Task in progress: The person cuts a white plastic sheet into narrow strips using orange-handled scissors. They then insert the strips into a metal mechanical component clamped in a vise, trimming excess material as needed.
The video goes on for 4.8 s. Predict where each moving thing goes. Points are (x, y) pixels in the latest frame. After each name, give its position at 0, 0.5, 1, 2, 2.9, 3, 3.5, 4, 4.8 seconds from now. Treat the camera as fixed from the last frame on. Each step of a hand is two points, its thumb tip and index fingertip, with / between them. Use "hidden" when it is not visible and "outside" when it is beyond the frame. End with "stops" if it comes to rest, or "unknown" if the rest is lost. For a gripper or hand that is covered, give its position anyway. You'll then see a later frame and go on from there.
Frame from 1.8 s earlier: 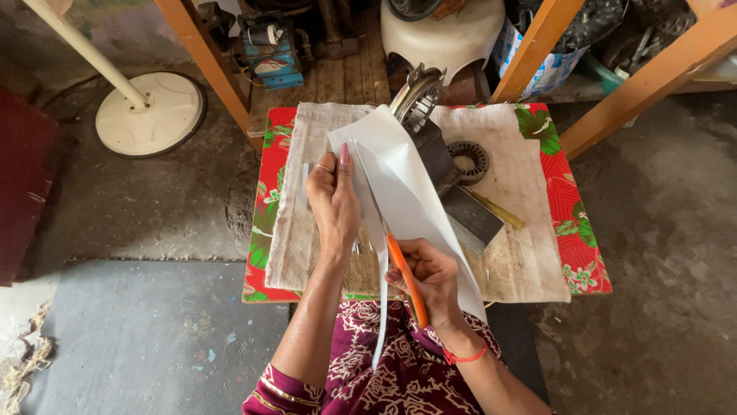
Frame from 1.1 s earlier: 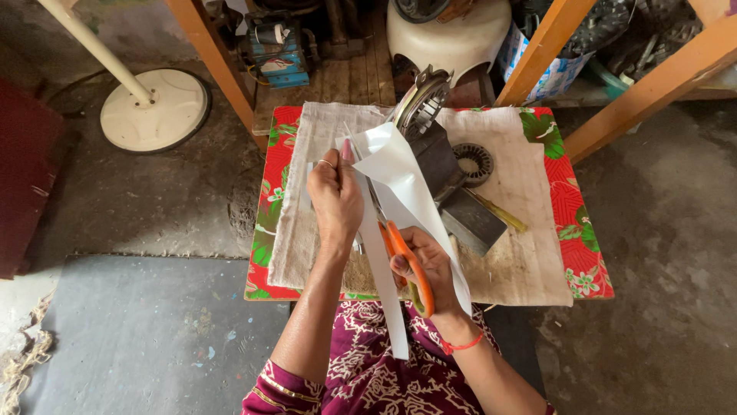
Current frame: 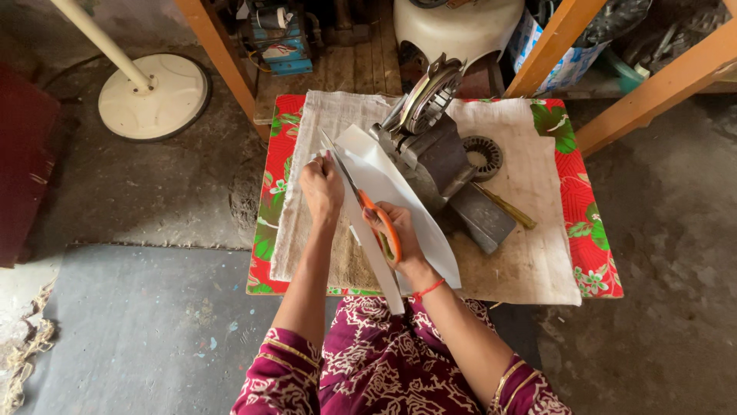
orange-handled scissors: (362, 197) (359, 195) (356, 191) (356, 191) (380, 230) (435, 246) (515, 190) stops
white plastic sheet: (391, 196) (393, 191) (395, 194) (394, 196) (376, 212) (376, 212) (376, 212) (377, 215) (334, 151)
long white plastic strip: (365, 240) (363, 236) (360, 235) (361, 235) (325, 234) (308, 240) (314, 213) (333, 247) (328, 230)
left hand: (325, 154)/(329, 173) (329, 158)/(329, 179) (330, 160)/(331, 175) (330, 160)/(331, 177) (293, 164)/(299, 185) (294, 162)/(299, 183) (299, 162)/(308, 178) (310, 175)/(317, 189) (288, 157)/(293, 175)
right hand: (367, 214)/(366, 219) (360, 209)/(364, 221) (358, 207)/(359, 212) (356, 208)/(356, 208) (387, 248)/(387, 246) (453, 270)/(444, 245) (531, 203)/(530, 183) (421, 245)/(439, 230) (358, 195)/(360, 196)

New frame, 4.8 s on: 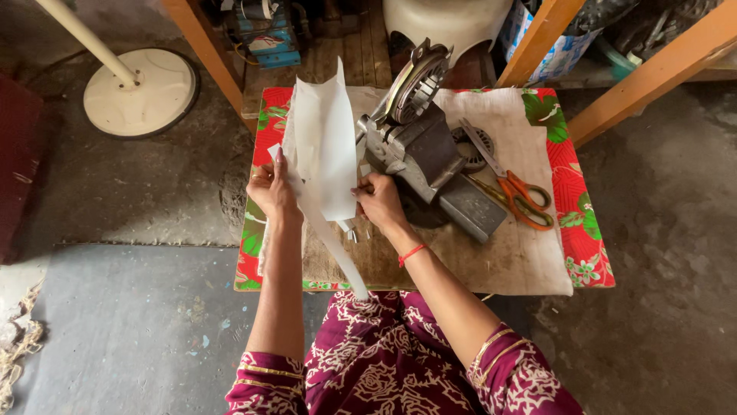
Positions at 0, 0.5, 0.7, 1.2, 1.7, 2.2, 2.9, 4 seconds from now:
long white plastic strip: (321, 226) (320, 233) (329, 222) (363, 205) (357, 185) (355, 180) (328, 147) (362, 174)
small white plastic piece: (344, 226) (343, 224) (346, 224) (393, 220) (386, 222) (386, 219) (390, 220) (359, 230)
left hand: (279, 151)/(285, 170) (283, 159)/(288, 171) (294, 144)/(300, 155) (339, 176)/(320, 176) (375, 245)/(356, 245) (379, 236)/(349, 226) (353, 211)/(350, 209) (349, 205)/(353, 215)
right hand: (352, 190)/(354, 191) (343, 237)/(343, 217) (348, 223)/(352, 221) (396, 225)/(398, 227) (393, 222)/(392, 224) (392, 220)/(391, 224) (398, 219)/(395, 224) (362, 215)/(365, 213)

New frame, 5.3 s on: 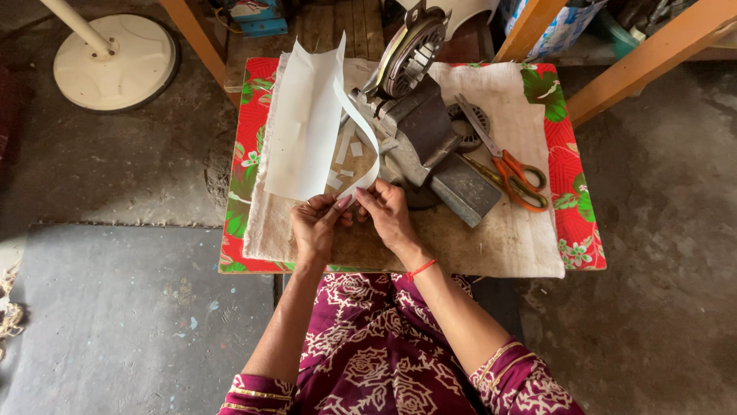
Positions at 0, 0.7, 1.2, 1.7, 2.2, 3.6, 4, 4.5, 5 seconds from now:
long white plastic strip: (371, 138) (367, 143) (366, 125) (361, 121) stops
small white plastic piece: (344, 198) (347, 197) (342, 171) (337, 168) (335, 168) hidden hidden hidden hidden
left hand: (345, 200)/(343, 199) (347, 201)/(343, 201) (334, 166)/(338, 173) (329, 164)/(331, 171) (324, 161)/(330, 172) (332, 168)/(336, 170) (332, 169)/(334, 172) (336, 170)/(338, 173) (331, 166)/(333, 171)
right hand: (357, 192)/(354, 195) (357, 192)/(353, 190) (350, 166)/(349, 165) (344, 168)/(345, 165) (344, 167)/(343, 159) (344, 162)/(344, 170) stops

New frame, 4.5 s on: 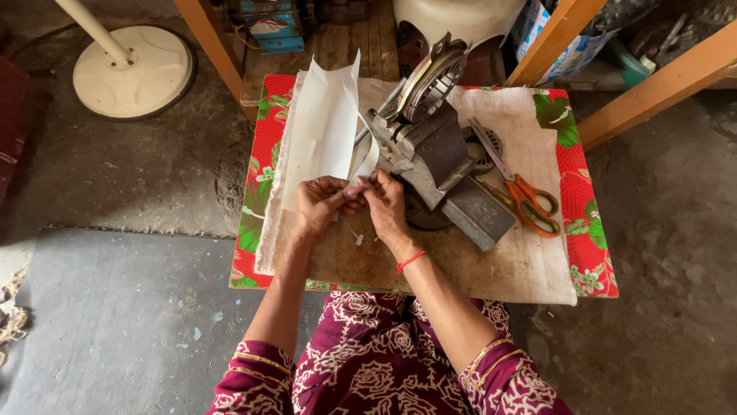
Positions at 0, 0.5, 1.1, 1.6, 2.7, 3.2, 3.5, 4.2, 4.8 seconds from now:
orange-handled scissors: (514, 183) (514, 183) (514, 183) (516, 181) (454, 279) (393, 222) (385, 220) (377, 212) (378, 212)
right hand: (359, 178)/(360, 188) (357, 181)/(358, 187) (537, 191)/(553, 176) (545, 220)/(543, 196) (528, 334)/(471, 281) (413, 243)/(407, 246) (412, 241)/(400, 242) (399, 224)/(388, 231) (393, 229)/(392, 234)

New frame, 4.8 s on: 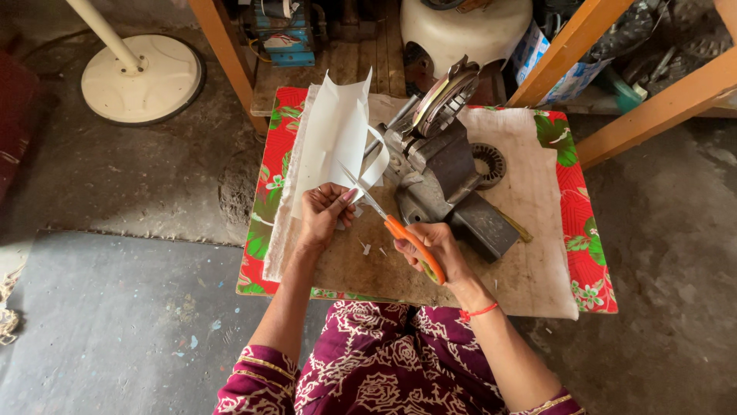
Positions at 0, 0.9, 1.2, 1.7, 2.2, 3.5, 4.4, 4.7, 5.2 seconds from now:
orange-handled scissors: (391, 224) (390, 245) (401, 276) stops
long white plastic strip: (381, 157) (340, 168) (343, 172) (348, 172) (339, 174) (383, 178) (440, 209) stops
left hand: (350, 192)/(350, 198) (330, 183)/(335, 190) (344, 189)/(340, 186) (344, 190)/(348, 188) (327, 187)/(327, 187) (333, 214)/(336, 213) (380, 228)/(379, 222) (385, 234)/(384, 226) (380, 234)/(380, 229)
right hand: (399, 243)/(398, 248) (400, 268)/(405, 244) (386, 219)/(386, 212) (358, 184)/(357, 186) (341, 200)/(346, 191) (363, 205)/(361, 207) (407, 227)/(407, 216) (407, 229)/(407, 224) (405, 238)/(403, 229)

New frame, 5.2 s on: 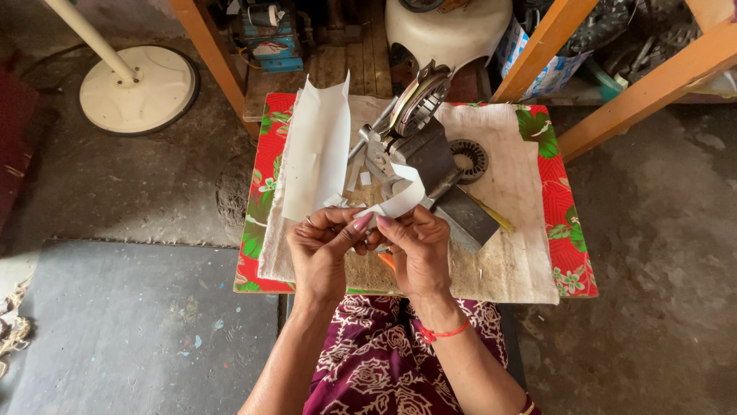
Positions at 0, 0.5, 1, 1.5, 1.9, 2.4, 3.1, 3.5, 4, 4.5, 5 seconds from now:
orange-handled scissors: (387, 258) (387, 258) (387, 258) (387, 258) (387, 258) (387, 258) (387, 259) (427, 285) (392, 245) stops
long white plastic strip: (412, 194) (413, 193) (409, 192) (402, 194) (398, 192) (374, 171) (374, 169) (362, 171) (378, 177) stops
left hand: (362, 219)/(362, 214) (348, 212)/(360, 215) (349, 218)/(353, 212) (341, 213)/(352, 218) (351, 216)/(354, 217) (336, 187)/(337, 190) (334, 188)/(333, 192) (324, 194)/(325, 195) (343, 198)/(341, 202) stops
right hand: (385, 221)/(382, 213) (385, 214)/(383, 209) (377, 218)/(375, 210) (372, 219)/(370, 211) (371, 216)/(368, 211) (365, 215)/(367, 208) (416, 265)/(403, 252) (436, 322)/(430, 281) (405, 275)/(392, 259) stops

